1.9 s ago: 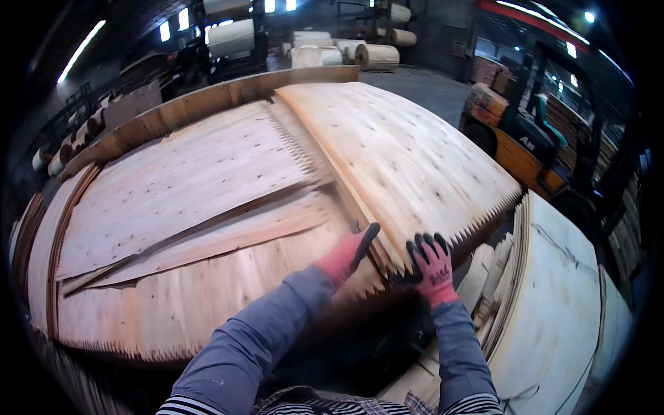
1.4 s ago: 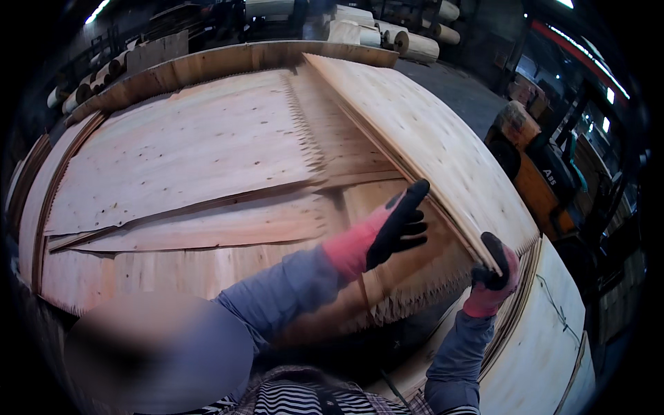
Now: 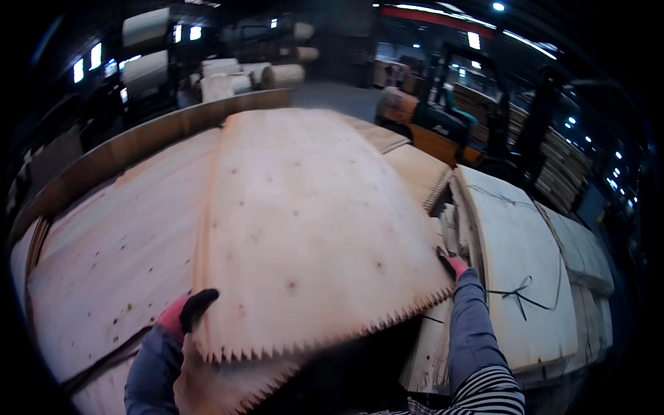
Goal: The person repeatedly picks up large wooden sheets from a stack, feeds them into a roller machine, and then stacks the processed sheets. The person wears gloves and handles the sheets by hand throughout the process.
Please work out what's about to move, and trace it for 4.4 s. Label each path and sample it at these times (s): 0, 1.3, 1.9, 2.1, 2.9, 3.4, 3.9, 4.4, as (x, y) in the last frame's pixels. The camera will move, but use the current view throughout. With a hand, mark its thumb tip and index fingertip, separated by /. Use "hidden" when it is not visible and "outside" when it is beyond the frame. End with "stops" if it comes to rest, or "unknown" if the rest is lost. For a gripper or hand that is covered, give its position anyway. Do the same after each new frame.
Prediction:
bundle of wood veneer sheets: (311, 218) (326, 333) (326, 301) (335, 299) (547, 342) hidden hidden hidden
left hand: (206, 298)/(216, 291) outside unknown
right hand: (439, 251)/(447, 251) outside/(450, 406) (439, 342)/(427, 345) (447, 351)/(438, 348) (546, 397)/(545, 388) unknown

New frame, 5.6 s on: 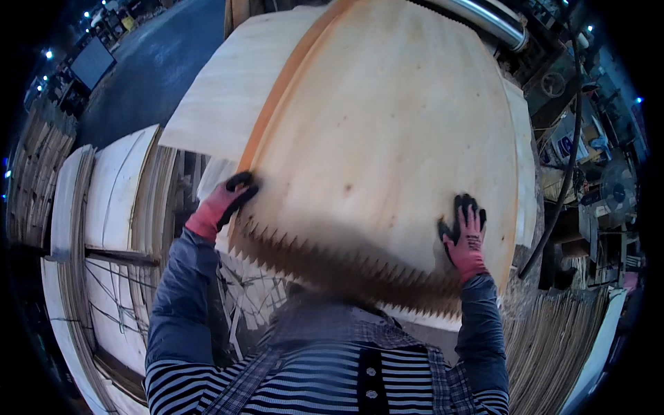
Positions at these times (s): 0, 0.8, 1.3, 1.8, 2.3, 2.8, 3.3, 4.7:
bundle of wood veneer sheets: (384, 145) (362, 131) stops
pale serrated veneer sheet: hidden (181, 87) (420, 15) outside hidden hidden hidden hidden
pale serrated veneer sheet: hidden hidden (387, 170) (373, 114) (302, 93) (381, 38) (390, 19) hidden
pale serrated veneer sheet: hidden hidden hidden hidden hidden (352, 182) (352, 182) (404, 43)
left hand: (250, 188)/(250, 177) (238, 236)/(241, 216) (242, 208)/(242, 189) (249, 200)/(261, 161) (191, 240)/(208, 180) (263, 225)/(242, 186) (270, 230)/(258, 193) (260, 228)/(251, 190)
right hand: (440, 243)/(458, 208) (423, 315)/(454, 285) (418, 118)/(425, 99) (365, 284)/(384, 250) (435, 320)/(465, 299) (438, 149)/(443, 124) (390, 197)/(408, 164) (422, 136)/(436, 112)

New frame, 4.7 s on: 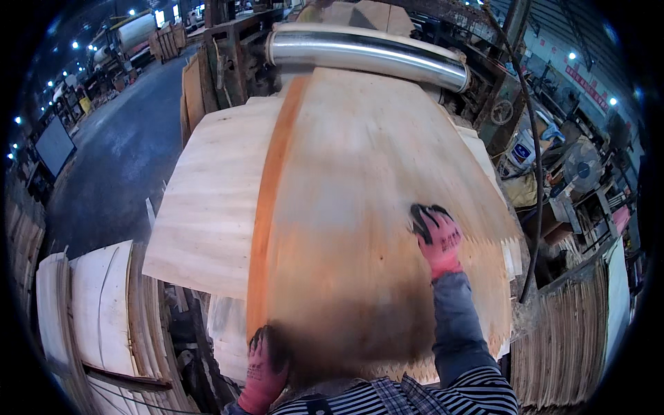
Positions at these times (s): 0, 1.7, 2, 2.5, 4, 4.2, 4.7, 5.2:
tan serrated veneer sheet: (368, 290) (401, 146) (348, 141) (348, 141) hidden hidden hidden hidden
pinkish serrated veneer sheet: hidden (383, 282) (390, 250) (380, 272) (348, 112) (348, 112) hidden hidden
tan serrated veneer sheet: hidden hidden hidden hidden outside outside (388, 170) (321, 166)
left hand: (288, 359)/(268, 329) (281, 345)/(278, 330) (300, 358)/(304, 337) (287, 378)/(289, 352) outside/(356, 387) (305, 373)/(298, 341) (293, 352)/(271, 324) (273, 343)/(264, 318)
right hand: (414, 237)/(423, 211) (396, 229)/(407, 204) (397, 366)/(404, 334) (465, 390)/(487, 373) (469, 397)/(492, 376) (472, 392)/(499, 371) (402, 251)/(403, 227) (395, 325)/(401, 297)

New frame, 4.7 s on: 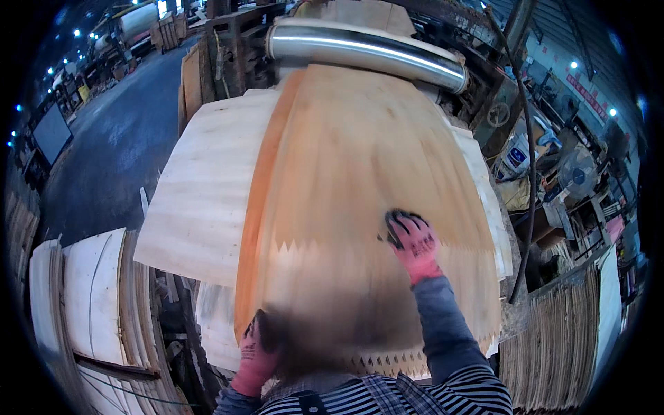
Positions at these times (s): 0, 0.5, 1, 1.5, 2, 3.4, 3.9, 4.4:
tan serrated veneer sheet: (379, 156) (312, 147) (312, 147) hidden hidden hidden hidden hidden
pale serrated veneer sheet: (363, 296) (363, 296) (332, 280) (357, 184) (369, 117) hidden hidden hidden
tan serrated veneer sheet: hidden hidden (250, 287) (250, 287) (250, 287) (395, 150) (336, 137) (336, 137)
pale serrated veneer sheet: hidden hidden hidden hidden hidden (363, 294) (363, 294) (365, 252)
left hand: (281, 342)/(259, 312) (261, 332)/(253, 306) (309, 375)/(314, 343) (287, 350)/(267, 317) (273, 338)/(250, 305) (274, 335)/(253, 307) (276, 333)/(256, 305) (295, 377)/(284, 325)
right hand: (393, 245)/(395, 221) (384, 319)/(391, 291) (422, 381)/(440, 363) (420, 312)/(434, 287) (369, 267)/(377, 236) (400, 248)/(404, 220) (391, 318)/(401, 290) (413, 377)/(431, 355)

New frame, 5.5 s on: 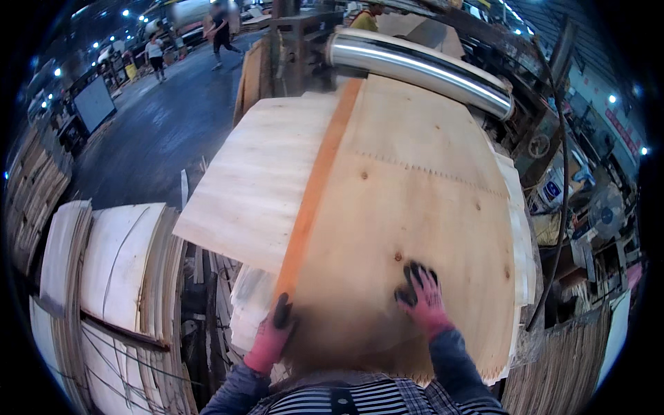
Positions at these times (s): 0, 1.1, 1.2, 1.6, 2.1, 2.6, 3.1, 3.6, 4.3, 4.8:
tan serrated veneer sheet: (399, 249) (432, 186) (435, 171) (431, 151) (431, 151) hidden hidden hidden hidden hidden
pinkish serrated veneer sheet: hidden (393, 330) (393, 330) (393, 330) (400, 263) (417, 237) (433, 153) (420, 122) hidden hidden
orange serrated veneer sheet: hidden hidden hidden hidden hidden hidden (393, 268) (393, 268) (406, 274) (424, 163)
left hand: (297, 321)/(287, 297) (316, 329)/(302, 298) (318, 329)/(303, 296) (310, 321)/(292, 293) (332, 292)/(340, 284) (306, 328)/(301, 297) (319, 332)/(292, 297) (302, 308)/(294, 283) (298, 354)/(305, 322) (304, 323)/(287, 290)
right hand: (401, 300)/(414, 269) (452, 307)/(470, 283) (447, 275)/(462, 253) (432, 253)/(442, 232) (397, 385)/(415, 358) (461, 387)/(486, 359) (442, 231)/(454, 212) (404, 347)/(420, 316) (462, 408)/(482, 385) (439, 251)/(444, 227)

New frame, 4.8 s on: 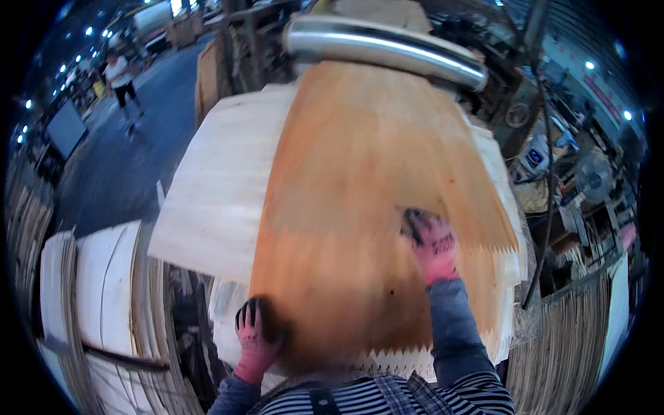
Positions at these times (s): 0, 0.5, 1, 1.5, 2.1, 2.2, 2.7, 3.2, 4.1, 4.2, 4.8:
orange serrated veneer sheet: (379, 150) (369, 125) (369, 125) hidden hidden hidden hidden hidden hidden hidden hidden
orange serrated veneer sheet: (358, 296) (336, 266) (363, 313) (382, 189) (359, 128) (359, 128) (359, 128) hidden hidden hidden hidden
pale serrated veneer sheet: hidden hidden hidden (358, 344) (349, 264) (356, 261) (351, 318) (392, 181) (315, 98) (315, 98) hidden
pale serrated veneer sheet: hidden hidden hidden hidden hidden hidden (244, 323) (244, 323) (348, 277) (327, 309) (399, 188)
left hand: (281, 331)/(257, 301) (252, 299)/(246, 283) (285, 375)/(293, 342) (239, 296)/(232, 275) (263, 328)/(255, 301) (265, 337)/(260, 304) outside/(286, 361) (249, 302)/(241, 278) (281, 341)/(281, 308) (293, 361)/(294, 326) (260, 321)/(252, 297)
right hand: (410, 241)/(412, 216) (389, 312)/(396, 280) (464, 378)/(478, 357) (404, 309)/(412, 286) (382, 302)/(395, 266) (386, 356)/(398, 318) (447, 409)/(471, 385) (383, 297)/(388, 270) (385, 381)/(402, 346) (395, 383)/(416, 358) (419, 314)/(427, 293)

